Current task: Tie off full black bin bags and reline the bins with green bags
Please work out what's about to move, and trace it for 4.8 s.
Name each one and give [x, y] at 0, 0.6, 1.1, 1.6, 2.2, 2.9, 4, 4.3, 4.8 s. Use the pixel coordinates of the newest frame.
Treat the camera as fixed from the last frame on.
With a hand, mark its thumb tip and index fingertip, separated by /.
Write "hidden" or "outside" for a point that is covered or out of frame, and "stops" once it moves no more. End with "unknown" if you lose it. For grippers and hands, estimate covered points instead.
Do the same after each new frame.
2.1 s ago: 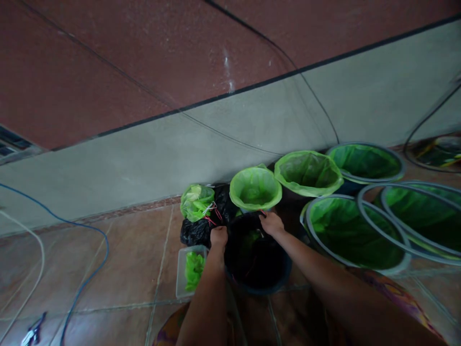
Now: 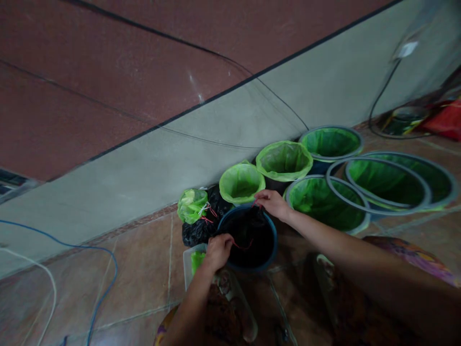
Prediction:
black bin bag with red drawstring: [247, 235] [244, 242] [246, 241] [247, 239] [247, 240] [250, 241] [249, 244] stops
left hand: [231, 242]/[235, 245] [230, 209]/[232, 207] [230, 219]/[236, 212] [232, 216]/[238, 220] [232, 217]/[236, 221] [237, 221]/[243, 223] [246, 222]/[252, 230] [243, 223]/[248, 224] [241, 229]/[247, 221]
right hand: [257, 202]/[252, 200] [236, 212]/[233, 208] [230, 212]/[234, 218] [241, 206]/[239, 203] [240, 205]/[239, 212] [271, 222]/[276, 226] [247, 195]/[248, 190] [250, 227]/[254, 235] [246, 226]/[239, 232]

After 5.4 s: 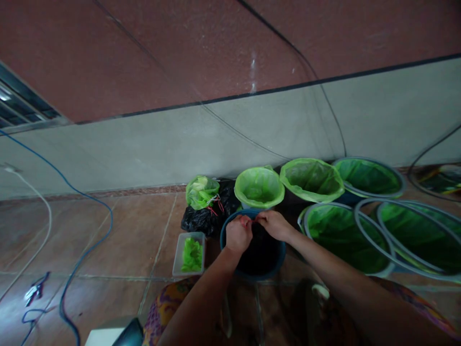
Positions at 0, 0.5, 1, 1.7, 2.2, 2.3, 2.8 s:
left hand: [248, 222]/[251, 225] [246, 224]/[248, 230] [258, 229]/[258, 228] [253, 223]/[255, 225] [250, 227]/[256, 225] [249, 227]/[258, 224] [252, 223]/[253, 225]

